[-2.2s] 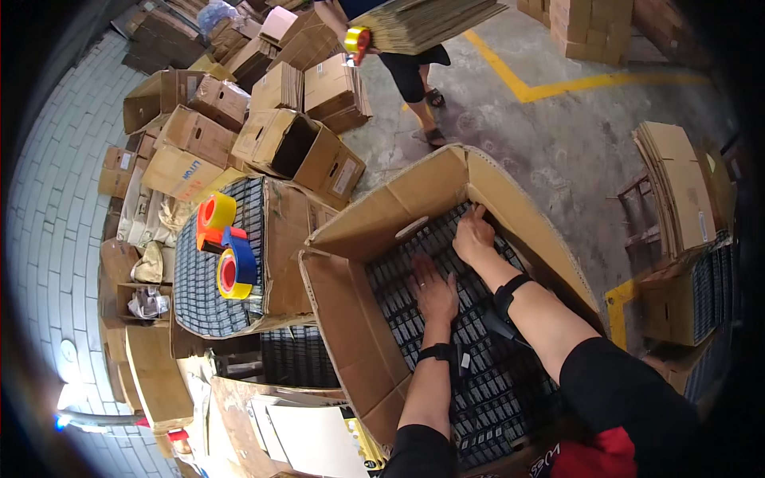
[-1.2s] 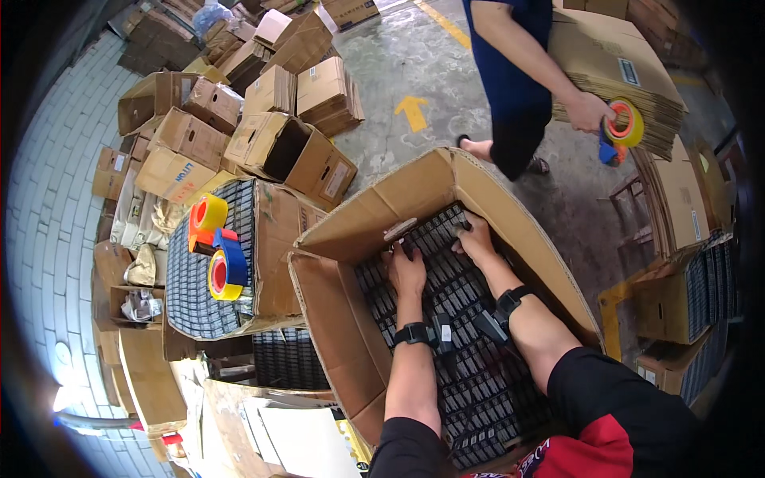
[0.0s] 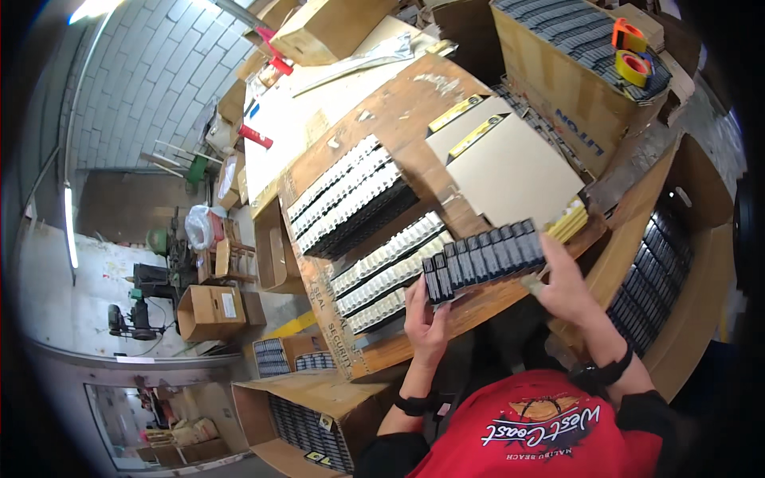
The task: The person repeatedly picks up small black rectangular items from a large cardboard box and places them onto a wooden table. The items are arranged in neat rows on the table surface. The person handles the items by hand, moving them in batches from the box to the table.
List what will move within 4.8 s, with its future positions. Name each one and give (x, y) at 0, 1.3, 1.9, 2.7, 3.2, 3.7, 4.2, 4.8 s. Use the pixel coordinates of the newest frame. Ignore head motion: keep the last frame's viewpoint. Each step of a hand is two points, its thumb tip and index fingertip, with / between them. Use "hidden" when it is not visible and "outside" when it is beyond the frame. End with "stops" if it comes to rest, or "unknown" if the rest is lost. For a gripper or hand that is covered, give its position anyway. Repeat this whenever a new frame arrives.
row of small black boxes: (483, 259) (423, 280) (441, 276) (441, 276) (442, 287) (358, 203) (363, 179) (363, 179)
small black and yellow box: hidden (529, 228) (616, 321) hidden hidden hidden hidden hidden
cardboard tray filled with small boxes: (388, 275) (388, 275) (388, 275) (388, 275) (402, 274) (317, 195) (324, 185) (324, 185)
flat cardboard tray sheet: (516, 173) (516, 173) (516, 173) (516, 173) (516, 173) (516, 173) (514, 178) (473, 194)
left hand: (448, 302)/(425, 274) (469, 276)/(470, 263) (462, 283)/(476, 255) (328, 316)/(330, 312) (353, 315)/(362, 311) (272, 251)/(283, 240) (284, 278)/(290, 270) (385, 282)/(394, 276)
right hand: (532, 278)/(540, 233) (538, 241)/(543, 234) (615, 331)/(618, 332) (644, 282)/(646, 278) (454, 251)/(458, 239) (375, 166)/(382, 154) (467, 147)/(462, 137) (481, 129)/(457, 107)

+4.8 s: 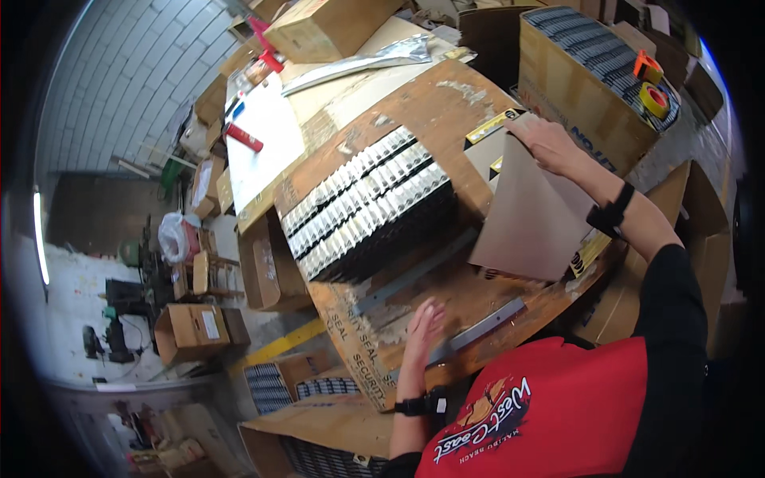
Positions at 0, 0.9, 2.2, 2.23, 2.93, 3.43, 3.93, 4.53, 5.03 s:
flat cardboard tray sheet: (530, 215) (476, 328) (448, 289) (448, 290) (441, 305) stops
row of small black boxes: hidden hidden hidden hidden (347, 437) (354, 436) (332, 455) (309, 453) (303, 429)
left hand: (430, 307)/(433, 299) (409, 329)/(409, 319) (437, 345)/(437, 341) (438, 345)/(438, 340) (351, 460)/(361, 458) (361, 452)/(366, 453) (345, 467)/(328, 464) (328, 471)/(312, 469) (316, 448)/(301, 445)
right hand: (537, 149)/(515, 122) (502, 272)/(493, 266) (514, 295)/(514, 291) (513, 293)/(514, 288) (343, 434)/(339, 433) (352, 419)/(355, 413) (328, 438)/(331, 432) (311, 433)/(295, 418) (317, 404)/(308, 388)

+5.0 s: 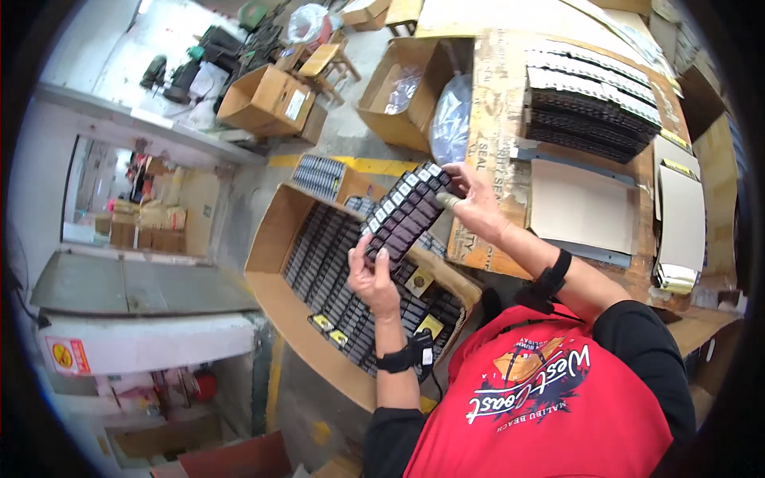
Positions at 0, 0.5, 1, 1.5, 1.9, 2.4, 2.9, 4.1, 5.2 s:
flat cardboard tray sheet: (581, 208) (581, 208) (581, 208) (576, 213) (578, 210) (606, 226) stops
row of small black boxes: (404, 213) (565, 180) (557, 179) (562, 174) stops
row of small black boxes: hidden hidden hidden hidden hidden hidden (696, 363) hidden (614, 190)
left hand: (384, 251)/(371, 236) (530, 177)/(518, 166) (517, 173)/(508, 171) (532, 248)/(534, 241) (528, 244)/(523, 233) (702, 290)/(701, 285) (694, 346)/(698, 343) unknown
right hand: (438, 197)/(441, 175) (595, 189)/(595, 187) (574, 197)/(580, 187) (588, 259)/(588, 250) (572, 243)/(577, 244) (703, 346)/(704, 337) (682, 377)/(681, 377) unknown

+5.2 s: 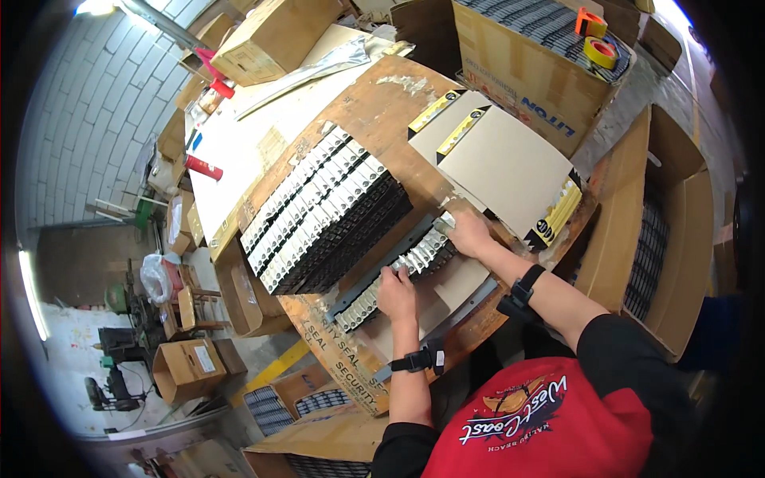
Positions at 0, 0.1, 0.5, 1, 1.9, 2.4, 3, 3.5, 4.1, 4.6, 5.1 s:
small black and yellow box: hidden (452, 220) (466, 219) (526, 217) (630, 173) (631, 172) (635, 183) (638, 194) (638, 194) (638, 194) (625, 193)
row of small black boxes: (638, 160) (638, 160) (638, 160) (638, 160) (638, 160) (637, 157) (642, 159) (643, 203) (625, 232) (611, 236) (613, 228)
left hand: (407, 271)/(393, 273) (416, 266)/(396, 253) (456, 252)/(444, 226) (451, 245)/(428, 208) (622, 175)/(612, 155) (617, 156)/(610, 148) (618, 160)/(614, 146) (617, 197)/(606, 185) (601, 214)/(590, 209) (601, 216)/(586, 211) (599, 220)/(586, 216)
right hand: (441, 225)/(449, 222) (446, 225)/(450, 233) (469, 225)/(469, 226) (538, 217)/(537, 201) (630, 176)/(629, 174) (633, 172)/(631, 177) (637, 177)/(639, 170) (645, 214)/(640, 220) (626, 256)/(628, 259) (600, 276)/(597, 271) (623, 196)/(629, 192)

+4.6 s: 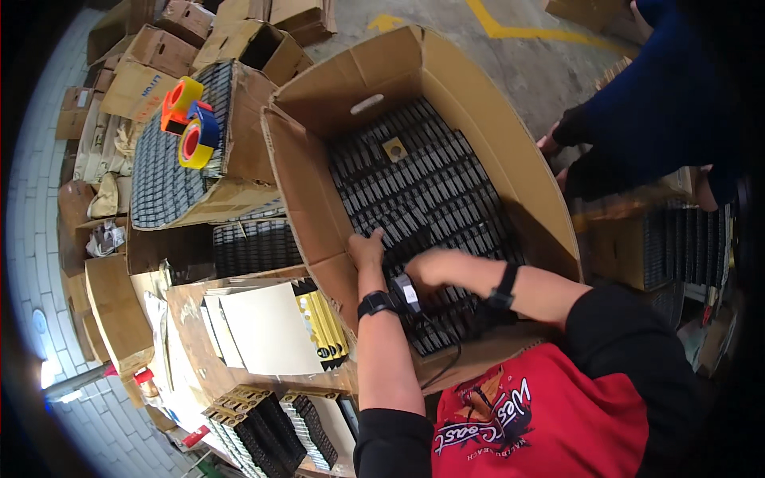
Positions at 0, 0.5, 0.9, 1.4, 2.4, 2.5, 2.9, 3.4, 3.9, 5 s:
small black and yellow box: (394, 149) (391, 154) (373, 139) (406, 145) hidden hidden hidden hidden hidden hidden
row of small black boxes: (404, 239) (400, 230) (396, 225) (401, 226) (266, 400) (276, 410) (351, 438) (336, 439) (332, 459) (332, 459)
left hand: (381, 228)/(366, 239) (382, 237)/(369, 246) (384, 232)/(372, 243) (382, 230)/(371, 239) (287, 414)/(250, 401) (298, 432)/(267, 422) (361, 456)/(356, 452) (359, 462)/(356, 460) outside outside
right hand: (424, 298)/(422, 287) (391, 159)/(395, 143) (366, 149)/(378, 133) (406, 139)/(414, 126) (282, 386)/(255, 343) (295, 405)/(265, 370) (351, 436)/(349, 425) (335, 437)/(334, 420) (332, 451)/(328, 450) outside

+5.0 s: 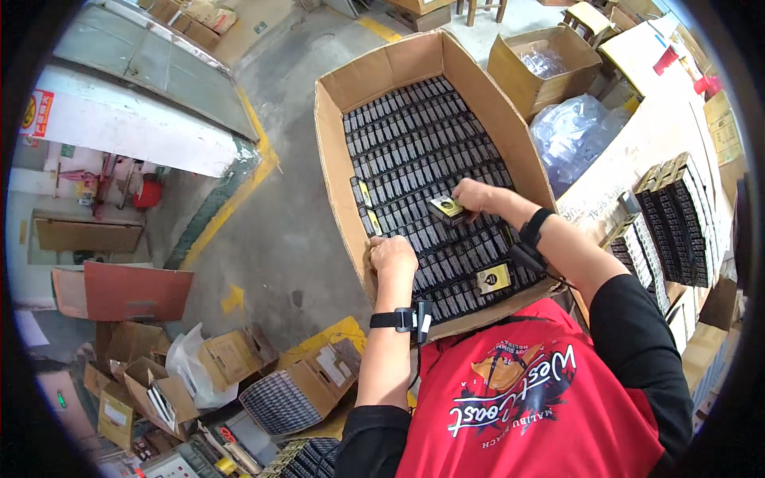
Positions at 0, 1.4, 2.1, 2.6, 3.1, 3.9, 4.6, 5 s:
row of small black boxes: (418, 237) (423, 235) (437, 170) (662, 314) (638, 302) (646, 303) stops
row of small black boxes: (484, 217) (484, 217) (484, 217) (484, 217) (484, 217) (484, 217) (479, 241) (476, 202)
left hand: (399, 259)/(396, 253) (392, 240)/(383, 245) (403, 189)/(385, 183) (639, 302)/(650, 285) (631, 288)/(628, 279) (434, 233)/(425, 244) (456, 248)/(448, 259) (439, 209)/(423, 187)
right hand: (455, 207)/(449, 212) (455, 218)/(454, 209) (483, 175)/(490, 159) (663, 330)/(658, 329) (640, 313)/(636, 321) (511, 214)/(516, 216) (492, 227)/(494, 225) (489, 182)/(495, 184)

